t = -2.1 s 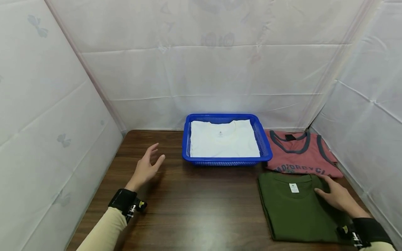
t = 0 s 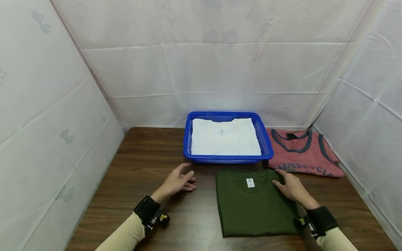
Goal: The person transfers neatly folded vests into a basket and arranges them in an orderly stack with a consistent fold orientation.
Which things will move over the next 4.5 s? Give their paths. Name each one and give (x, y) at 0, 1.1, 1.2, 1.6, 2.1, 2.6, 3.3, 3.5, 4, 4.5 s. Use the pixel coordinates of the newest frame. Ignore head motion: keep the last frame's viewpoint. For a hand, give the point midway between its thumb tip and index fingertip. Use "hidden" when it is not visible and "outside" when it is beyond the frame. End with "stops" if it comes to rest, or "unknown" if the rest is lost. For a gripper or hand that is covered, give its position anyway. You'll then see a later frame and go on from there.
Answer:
folded olive green shirt: (256, 202) (238, 202) (237, 202) (235, 201) (235, 201) (234, 199) (234, 199) (234, 199) (234, 198) (234, 189)
left hand: (187, 169) (193, 172) (194, 172) (194, 175) (198, 180) (199, 180) (198, 180) (197, 180) (194, 179) (192, 171)
right hand: (271, 176) (253, 174) (252, 174) (256, 168) (256, 175) (255, 177) (253, 175) (254, 174) (258, 174) (262, 168)

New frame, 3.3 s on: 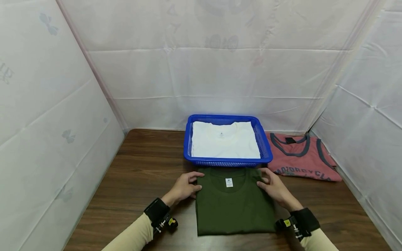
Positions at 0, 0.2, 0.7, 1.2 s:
folded olive green shirt: (233, 201) (233, 201) (233, 200) (234, 191)
left hand: (198, 182) (196, 182) (194, 180) (192, 173)
right hand: (253, 177) (253, 177) (258, 177) (262, 171)

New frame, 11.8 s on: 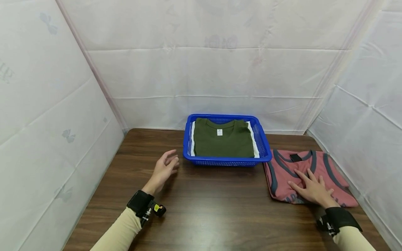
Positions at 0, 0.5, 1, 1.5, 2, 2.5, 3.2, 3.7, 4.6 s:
folded red vest with gray trim: (306, 176) (306, 185) (305, 193) (304, 196) (304, 196) (300, 198) (287, 202) (271, 205) (247, 208)
left hand: (170, 155) (173, 158) (177, 159) (177, 160) (180, 162) (181, 163) (188, 167) (196, 173) (194, 176)
right hand: (289, 177) (289, 185) (288, 193) (298, 186) (308, 172) (305, 178) (291, 181) (276, 179) (256, 181)

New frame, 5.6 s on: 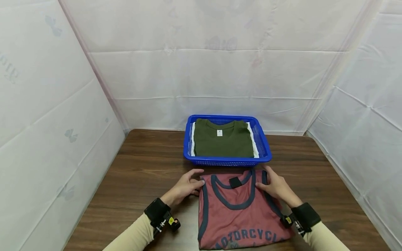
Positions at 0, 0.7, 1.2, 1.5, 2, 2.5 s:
folded red vest with gray trim: (241, 208) (241, 209) (241, 208) (239, 207) (238, 201) (236, 178)
left hand: (199, 177) (204, 187) (202, 187) (199, 186) (194, 179) (190, 161)
right hand: (255, 176) (253, 182) (258, 182) (262, 182) (268, 180) (272, 161)

